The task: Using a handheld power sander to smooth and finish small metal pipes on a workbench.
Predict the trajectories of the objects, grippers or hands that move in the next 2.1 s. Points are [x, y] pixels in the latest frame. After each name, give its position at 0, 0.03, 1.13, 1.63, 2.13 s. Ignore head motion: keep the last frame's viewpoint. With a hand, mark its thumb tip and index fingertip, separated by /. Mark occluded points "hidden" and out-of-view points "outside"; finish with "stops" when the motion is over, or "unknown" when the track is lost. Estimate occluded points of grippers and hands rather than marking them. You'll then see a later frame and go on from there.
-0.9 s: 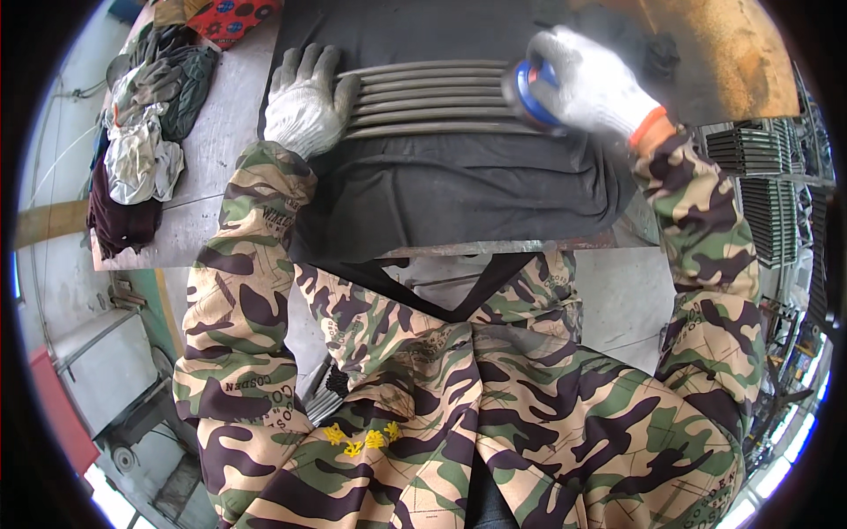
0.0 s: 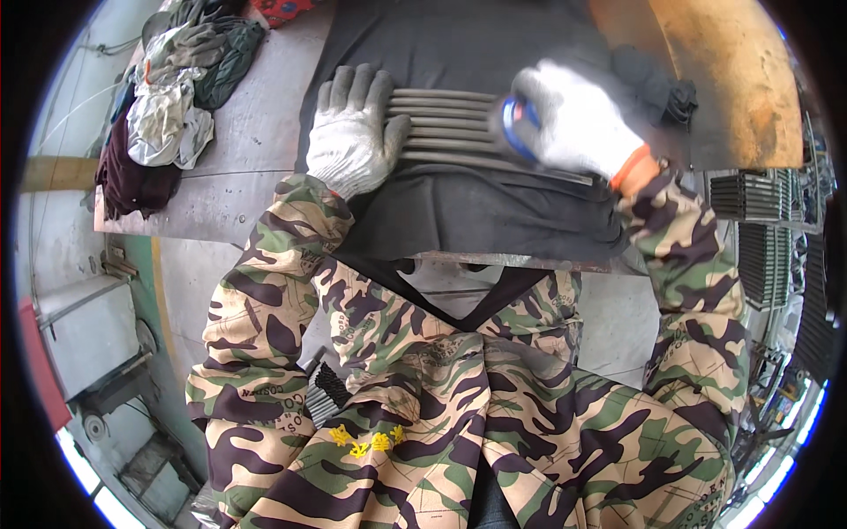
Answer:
blue handheld power sander: [520, 130] [509, 134] [547, 115] [564, 118] [548, 103]
left hand: [399, 116]/[386, 74] [400, 118]/[388, 75] [402, 95]/[390, 62] [389, 107]/[379, 68] [390, 121]/[383, 83]
right hand: [528, 108]/[524, 89] [520, 115]/[515, 95] [550, 96]/[553, 83] [569, 102]/[570, 87] [553, 82]/[554, 65]

